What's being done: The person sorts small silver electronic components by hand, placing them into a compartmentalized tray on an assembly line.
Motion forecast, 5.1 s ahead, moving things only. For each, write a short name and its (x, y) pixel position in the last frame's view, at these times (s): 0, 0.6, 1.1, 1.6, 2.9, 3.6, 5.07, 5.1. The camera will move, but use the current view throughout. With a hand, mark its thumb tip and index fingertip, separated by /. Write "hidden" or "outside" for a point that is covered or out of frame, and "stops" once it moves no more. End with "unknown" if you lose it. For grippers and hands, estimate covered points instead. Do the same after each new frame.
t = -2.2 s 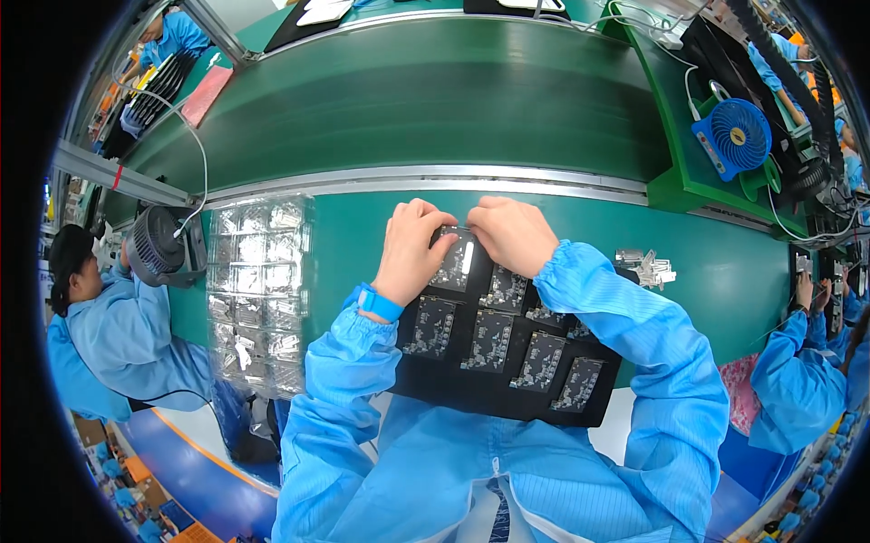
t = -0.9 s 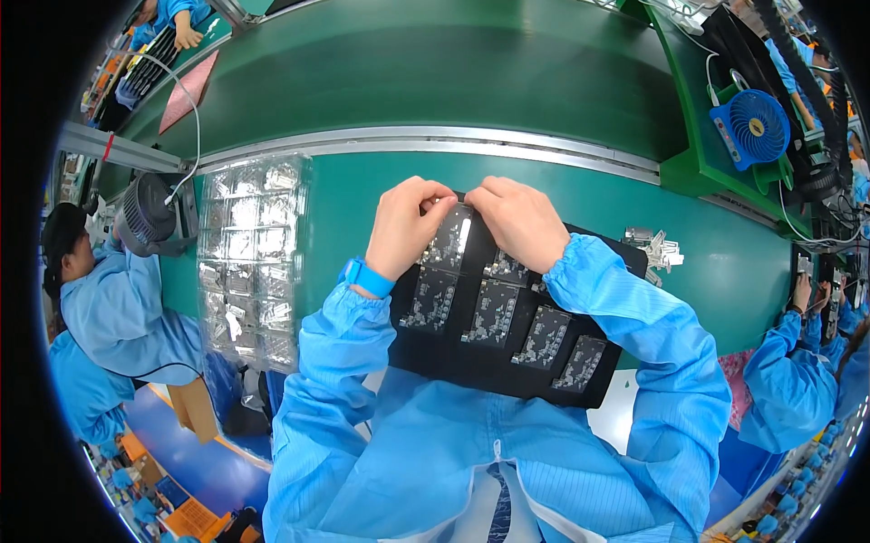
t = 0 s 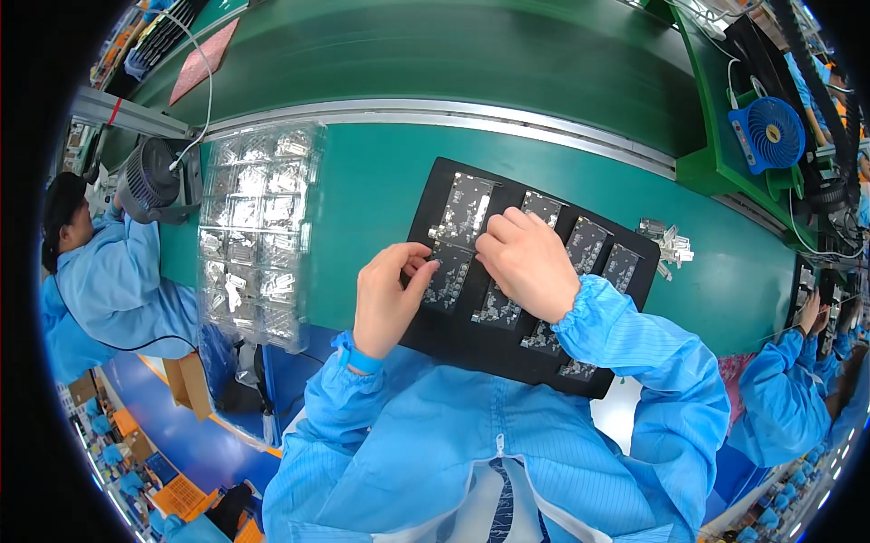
black tray of circuit boards: (527, 276) (527, 276) (527, 276) (527, 276) (527, 276) (527, 276) (546, 293) (542, 292)
left hand: (430, 265)/(423, 251) (427, 276)/(424, 255) (434, 271)/(432, 247) (508, 275)/(524, 249) (540, 292)/(564, 269) (546, 293)/(569, 276) (391, 276)/(391, 263) (391, 275)/(390, 262)
right hand: (487, 261)/(491, 254) (488, 271)/(485, 265) (524, 229)/(527, 224) (558, 194)/(554, 186) (603, 202)/(600, 194) (595, 205)/(589, 198) (635, 327)/(636, 305) (633, 329)/(637, 299)

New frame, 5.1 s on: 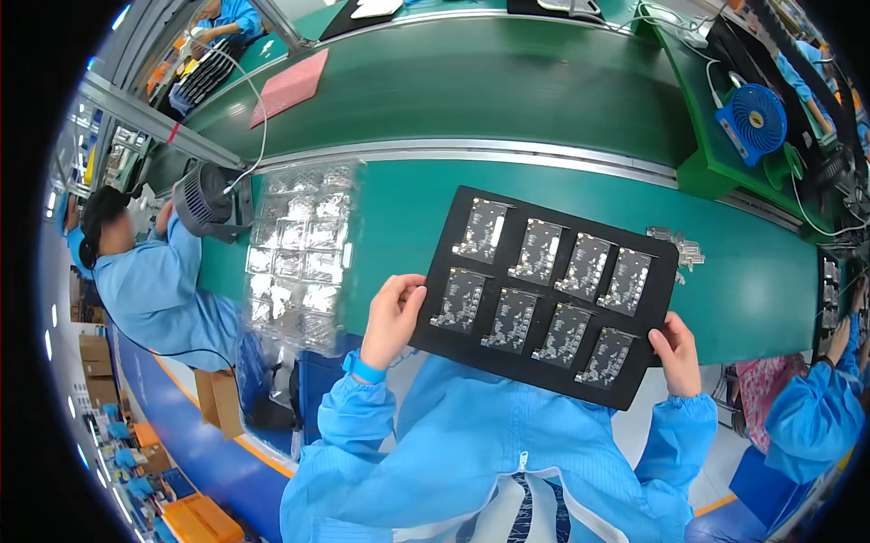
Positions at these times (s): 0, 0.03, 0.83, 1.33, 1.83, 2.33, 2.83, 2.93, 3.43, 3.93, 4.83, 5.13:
black tray of circuit boards: (551, 295) (547, 294) (604, 272) (727, 267) (746, 231) (757, 220) (761, 218) (757, 219) (779, 223) stops
left hand: (420, 290)/(419, 280) (419, 290)/(418, 279) (448, 253)/(460, 240) (501, 230)/(512, 227) (500, 235)/(510, 237) (507, 228)/(516, 231) (523, 241)/(532, 242) (551, 261)/(560, 257) (667, 261)/(670, 236) (696, 259)/(704, 237) (459, 136)/(502, 147) (462, 144)/(503, 161)
right hand: (649, 330)/(650, 309) (646, 331)/(650, 303) (666, 333)/(684, 295) (709, 351)/(731, 339) (721, 310)/(738, 307) (718, 289)/(729, 293) (761, 279)/(773, 283) (764, 260)/(779, 263) (741, 305)/(745, 308) (731, 301)/(740, 296) (448, 183)/(457, 198) (454, 191)/(461, 203)

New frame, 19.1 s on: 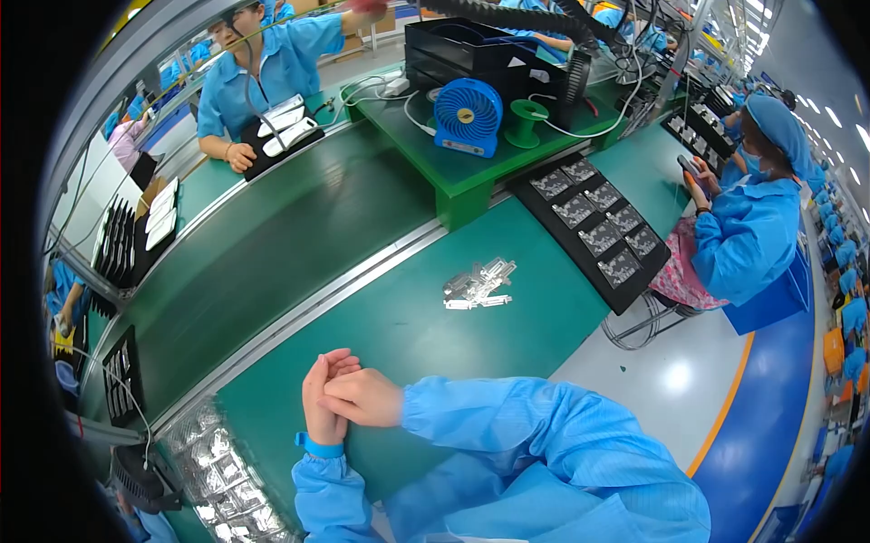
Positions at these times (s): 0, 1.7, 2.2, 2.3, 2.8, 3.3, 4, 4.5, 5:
left hand: (318, 357)/(344, 354) (348, 384)/(375, 381) (343, 381)/(371, 378) (341, 380)/(369, 377) (339, 378)/(365, 376) (338, 376)/(365, 374) (332, 372)/(361, 371) (335, 376)/(360, 374) (334, 381)/(356, 378)
right hand: (324, 404)/(337, 405) (354, 430)/(364, 430) (349, 426)/(360, 427) unknown

